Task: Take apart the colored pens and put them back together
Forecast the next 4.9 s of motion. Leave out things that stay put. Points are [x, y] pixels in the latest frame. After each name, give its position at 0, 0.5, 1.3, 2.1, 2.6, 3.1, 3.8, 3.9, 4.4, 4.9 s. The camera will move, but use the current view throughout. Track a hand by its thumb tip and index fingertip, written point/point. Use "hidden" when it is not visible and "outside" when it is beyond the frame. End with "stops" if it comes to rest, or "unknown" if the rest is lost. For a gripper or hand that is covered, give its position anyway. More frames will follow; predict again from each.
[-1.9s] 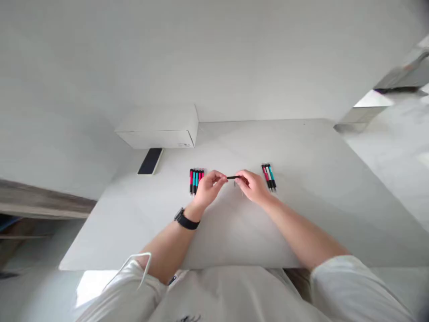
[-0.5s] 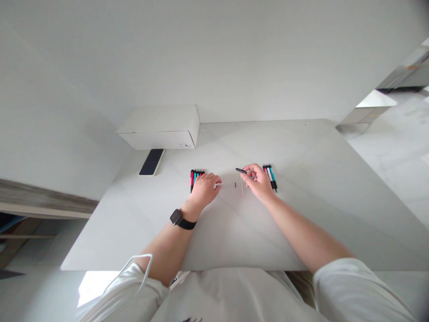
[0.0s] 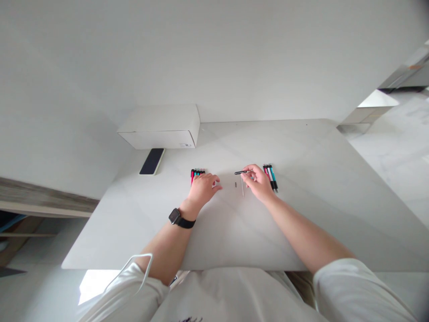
black pen grip section: [240, 173] [240, 173] [241, 173] [228, 179] [228, 185] stops
left hand: [221, 187]/[219, 183] [218, 186]/[219, 185] [214, 185]/[219, 180] [202, 167]/[201, 159] [194, 165]/[190, 157] [200, 166]/[199, 159] [226, 187]/[231, 182] [226, 189]/[232, 184] [211, 175]/[215, 168] [214, 181]/[218, 177]
right hand: [242, 175]/[244, 172] [242, 175]/[243, 172] [243, 174]/[243, 171] [229, 178]/[227, 174] [228, 183]/[228, 181] [242, 167]/[240, 158] [239, 201]/[236, 202] [239, 200]/[237, 202] [239, 199]/[236, 200] [241, 193]/[237, 193]

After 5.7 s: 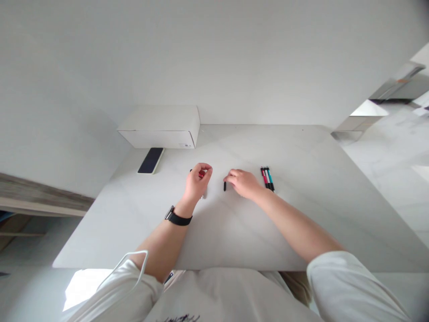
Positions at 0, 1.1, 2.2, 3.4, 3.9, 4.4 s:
black pen grip section: [225, 185] [235, 179] [233, 182] [223, 187] [237, 181] [238, 179]
silver pen tip: hidden [226, 180] [228, 182] [219, 172] [222, 176] [229, 180]
left hand: [211, 170]/[211, 170] [226, 181]/[225, 179] [229, 184]/[227, 183] [219, 174]/[218, 174] [223, 177]/[221, 176] [228, 183]/[226, 182]
right hand: [234, 182]/[225, 182] [240, 183]/[238, 179] [240, 185]/[236, 183] [228, 195]/[223, 192] [240, 185]/[232, 178] [240, 182]/[244, 179]

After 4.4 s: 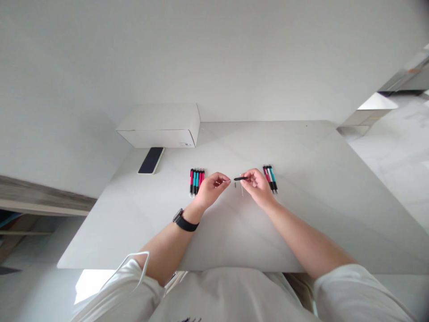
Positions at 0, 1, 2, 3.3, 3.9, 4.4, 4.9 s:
black pen grip section: [239, 179] [236, 182] [236, 179] [235, 181] [236, 180] [232, 184] [226, 175]
right hand: [242, 181]/[246, 178] [240, 182]/[242, 186] [239, 185]/[240, 177] [240, 184]/[239, 178] [241, 183]/[239, 181] [238, 186]/[236, 181] [237, 186]/[237, 184]

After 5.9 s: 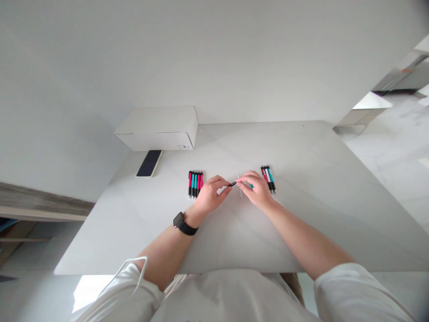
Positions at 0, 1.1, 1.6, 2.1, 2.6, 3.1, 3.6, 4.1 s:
black pen grip section: [231, 184] [224, 176] [223, 177] [226, 181] [228, 183] [229, 183] [226, 183] [230, 193]
thin white ink refill: [240, 189] [232, 204] [238, 185] [248, 173] [243, 177] [240, 178] [238, 179] [241, 196]
left hand: [231, 189]/[232, 186] [223, 181]/[224, 180] [223, 180]/[224, 179] [226, 184]/[227, 182] [227, 186]/[228, 184] [229, 186]/[229, 184] [226, 186]/[231, 181] [228, 194]/[235, 192]
right hand: [240, 182]/[237, 182] [238, 202]/[230, 197] [244, 191]/[238, 190] [248, 173]/[248, 173] [242, 180]/[241, 178] [244, 179]/[243, 173] [245, 178]/[242, 178] [254, 176]/[252, 172]

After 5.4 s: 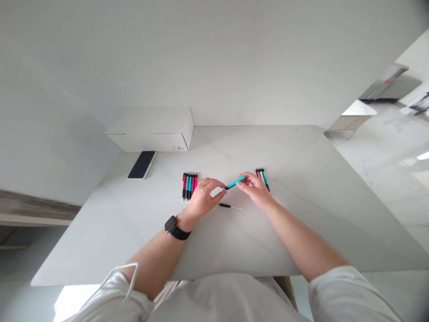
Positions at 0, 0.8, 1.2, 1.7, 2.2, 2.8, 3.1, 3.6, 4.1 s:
black pen grip section: [225, 206] [225, 206] [225, 206] [225, 206] [225, 206] [225, 206] [225, 206] [225, 206] [217, 178]
thin white ink refill: [237, 208] [237, 208] [237, 208] [237, 208] [237, 208] [237, 208] [237, 208] [237, 208] [227, 172]
teal pen barrel: [235, 182] [226, 180] [227, 180] [229, 183] [230, 184] [229, 186] [232, 187] [243, 173] [252, 172]
left hand: [225, 192]/[225, 187] [222, 188]/[223, 186] [222, 188]/[223, 186] [223, 190]/[225, 187] [224, 191]/[225, 189] [224, 191]/[225, 189] [226, 192]/[227, 190] [224, 207]/[224, 204] [215, 181]/[215, 180]
right hand: [237, 183]/[237, 181] [244, 185]/[241, 179] [239, 181]/[238, 181] [242, 179]/[240, 177] [240, 180]/[239, 177] [237, 184]/[237, 181] [234, 189]/[232, 185] [247, 174]/[246, 173] [244, 178]/[244, 175]

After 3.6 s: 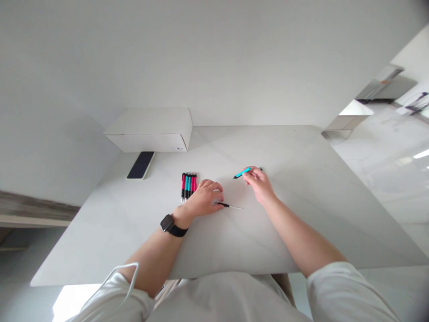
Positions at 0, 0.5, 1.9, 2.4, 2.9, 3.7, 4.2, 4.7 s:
black pen grip section: [224, 205] [216, 177] [217, 182] [220, 185] stops
silver pen tip: [217, 203] hidden hidden hidden hidden hidden [215, 185] [217, 185]
thin white ink refill: [235, 207] [225, 171] [226, 182] hidden hidden hidden hidden hidden
teal pen barrel: [242, 173] [250, 171] [236, 182] [233, 185] stops
left hand: [223, 206]/[223, 203] [214, 180]/[213, 179] [217, 184]/[217, 183] [220, 187]/[220, 186] [221, 188]/[221, 185] [219, 188]/[220, 185] [221, 189]/[220, 181] [218, 185]/[220, 185]
right hand: [245, 173]/[244, 172] [242, 177]/[242, 174] [238, 183]/[234, 181] [236, 187]/[232, 184] stops

